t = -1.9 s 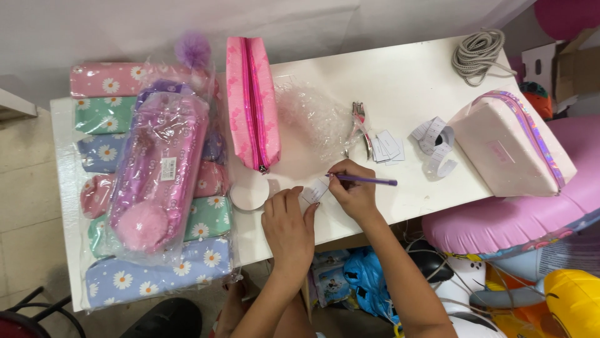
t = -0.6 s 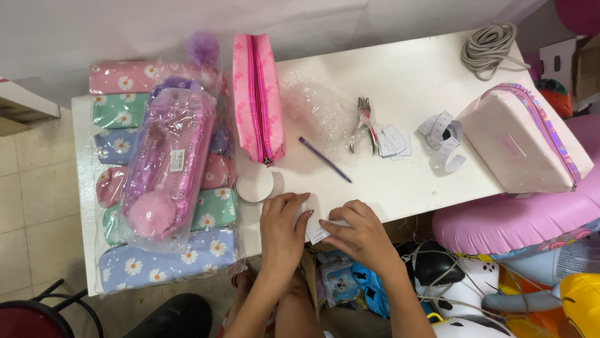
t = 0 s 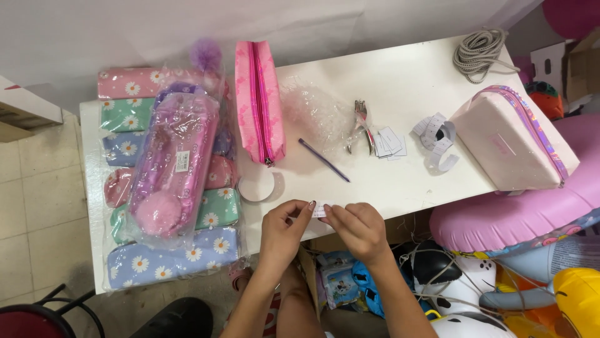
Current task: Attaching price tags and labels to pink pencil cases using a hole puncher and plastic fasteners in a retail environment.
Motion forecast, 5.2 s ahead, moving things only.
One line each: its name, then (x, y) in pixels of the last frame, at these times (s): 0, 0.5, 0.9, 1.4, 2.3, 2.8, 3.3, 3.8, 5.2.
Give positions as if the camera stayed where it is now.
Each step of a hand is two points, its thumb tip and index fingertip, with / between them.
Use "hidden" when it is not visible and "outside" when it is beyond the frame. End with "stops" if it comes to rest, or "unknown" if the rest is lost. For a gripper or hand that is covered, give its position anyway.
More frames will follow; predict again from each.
white price tag: (320, 209) (335, 203) (316, 181) (329, 111) hidden hidden hidden hidden hidden
left hand: (313, 202)/(316, 211) (322, 204)/(324, 206) (302, 181)/(304, 180) (311, 107)/(319, 111) unknown
right hand: (324, 210)/(326, 212) (343, 152)/(372, 136) (336, 150)/(371, 144) (369, 128)/(362, 140) unknown

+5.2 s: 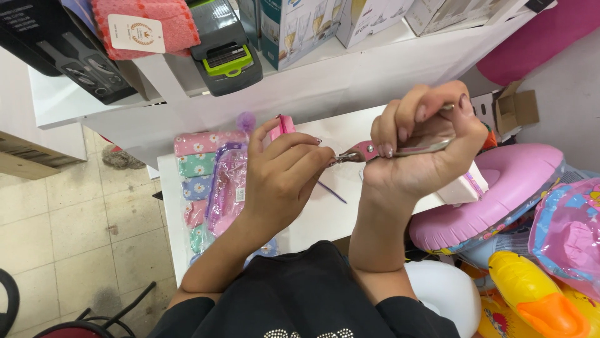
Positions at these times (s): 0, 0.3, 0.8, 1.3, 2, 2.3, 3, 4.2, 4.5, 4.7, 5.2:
white price tag: (337, 160) (335, 164) (336, 176) (337, 183) (343, 186) (339, 184) (304, 157) (310, 145) (303, 149) (296, 151) (302, 166)
metal hole puncher: (389, 148) (387, 146) (374, 146) (370, 152) (384, 147) (396, 145) (299, 190) (317, 201) (319, 199) (294, 204) (300, 198)
left hand: (325, 150)/(328, 160) (325, 156)/(326, 161) (323, 165)/(324, 169) (326, 172)/(325, 176) (327, 175)/(327, 176) (321, 174)/(323, 174) (286, 158)/(290, 157) (297, 147)/(296, 148) (290, 150)/(292, 152) (284, 151)/(287, 154) (293, 164)/(294, 165)
right hand: (461, 104)/(424, 121) (482, 101)/(414, 94) (426, 96)/(407, 85) (442, 85)/(378, 125) (476, 93)/(393, 83) (486, 107)/(431, 90) (284, 194)/(289, 184) (282, 225)/(286, 217) (284, 218)/(286, 210) (290, 212)/(289, 208) (319, 163)/(311, 157)

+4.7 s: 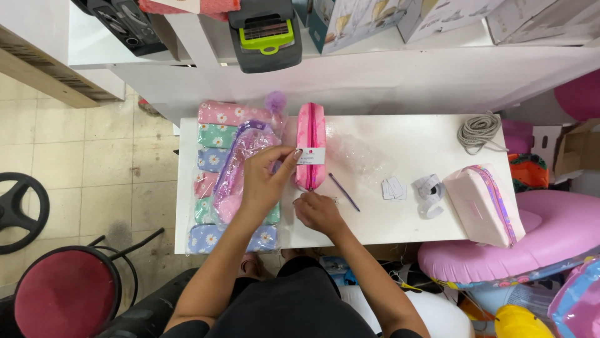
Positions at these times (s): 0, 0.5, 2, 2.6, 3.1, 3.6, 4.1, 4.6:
white price tag: (311, 156) (317, 168) (357, 196) stops
bundle of clear plastic fasteners: (354, 158) (354, 158) (354, 158) (354, 158) (354, 158) (352, 151) (367, 163) (374, 166)
left hand: (299, 152)/(302, 155) (307, 166)/(309, 166) (350, 192)/(351, 187) (350, 190)/(351, 186) (357, 170)/(360, 166) (340, 153)/(342, 141) (362, 159)/(366, 154) (370, 163)/(371, 164)
right hand: (296, 207)/(296, 203) (337, 169)/(330, 160) (366, 198)/(365, 196) (367, 195)/(366, 193) (383, 187)/(383, 184) (356, 160)/(361, 138) (378, 169)/(374, 158) (394, 178)/(381, 160)

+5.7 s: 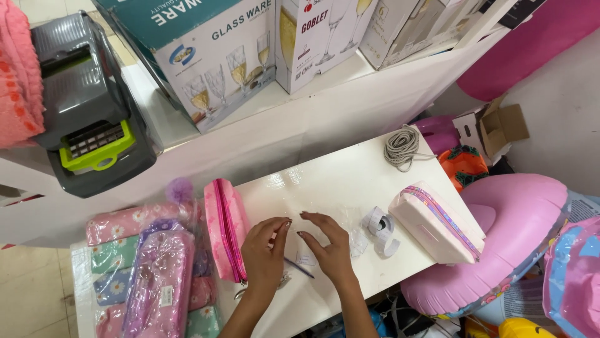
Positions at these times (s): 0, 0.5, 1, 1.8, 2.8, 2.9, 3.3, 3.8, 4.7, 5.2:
bright pink pencil case: (227, 230) (227, 230) (227, 230) (227, 230) (228, 228) (230, 226) (227, 229) (220, 231) outside outside
bundle of clear plastic fasteners: (323, 223) (325, 225) (330, 232) (326, 249) (332, 223) (332, 223) (332, 223) (332, 223) hidden hidden
left hand: (285, 226)/(290, 220) (270, 238)/(278, 235) (298, 282)/(297, 275) (258, 305)/(258, 297) (220, 268)/(210, 244) (224, 265)/(213, 238) (224, 269)/(215, 241) (221, 337)/(215, 307) outside outside
right hand: (301, 233)/(302, 216) (282, 274)/(285, 247) (325, 279)/(320, 276) (347, 319)/(346, 316) (239, 252)/(235, 250) (239, 250)/(235, 248) (232, 256)/(229, 257) (232, 307)/(227, 307) outside outside

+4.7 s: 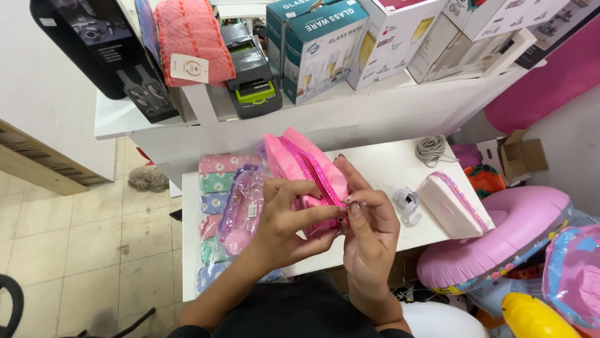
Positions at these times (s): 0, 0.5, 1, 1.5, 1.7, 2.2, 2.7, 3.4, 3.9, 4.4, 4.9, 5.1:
bright pink pencil case: (306, 177) (310, 176) (317, 179) (325, 216) (323, 204) (305, 183) stops
left hand: (338, 222)/(339, 211) (346, 221)/(343, 213) (340, 206)/(340, 201) (324, 199)/(325, 199) (319, 198)/(319, 199) (305, 207)/(306, 205) (304, 213)/(304, 212) (305, 209)/(306, 209) (307, 215)/(306, 214) (309, 219)/(309, 217) (302, 209)/(305, 205) (302, 203)/(301, 201)
right hand: (355, 205)/(349, 203) (351, 208)/(346, 210) (350, 201)/(343, 201) (395, 188)/(394, 185) (382, 188)/(381, 184) (363, 193)/(364, 189) (358, 191)/(357, 190) (351, 196)/(355, 195) (363, 189)/(367, 191) (350, 198)/(355, 200) (327, 218)/(327, 217) (321, 213)/(317, 214)

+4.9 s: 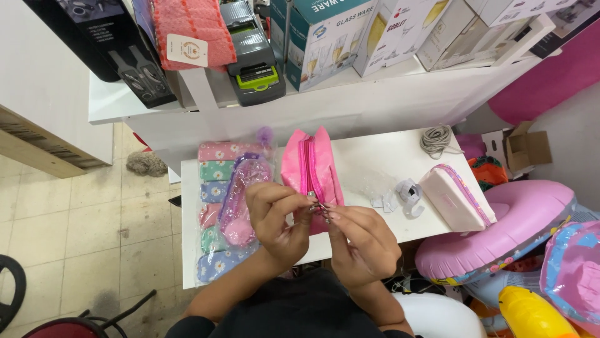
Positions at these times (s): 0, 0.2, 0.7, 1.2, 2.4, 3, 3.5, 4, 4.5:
bright pink pencil case: (311, 175) (309, 175) (318, 184) (328, 188) (327, 245) (335, 255) (369, 235) (371, 251) (363, 231)
left hand: (307, 206)/(310, 201) (307, 199)/(306, 197) (326, 191)/(324, 191) (326, 193)/(327, 194) (337, 211)/(343, 207) (349, 219)/(351, 220) (369, 218)/(373, 222) (369, 227)/(370, 235) (358, 223)/(357, 231)
right hand: (333, 215)/(333, 215) (326, 209)/(323, 211) (326, 204)/(319, 207) (328, 203)/(324, 206) (335, 202)/(340, 209) (346, 214)/(354, 212) (398, 204)/(409, 195) (361, 199)/(363, 193) (346, 207)/(350, 199)

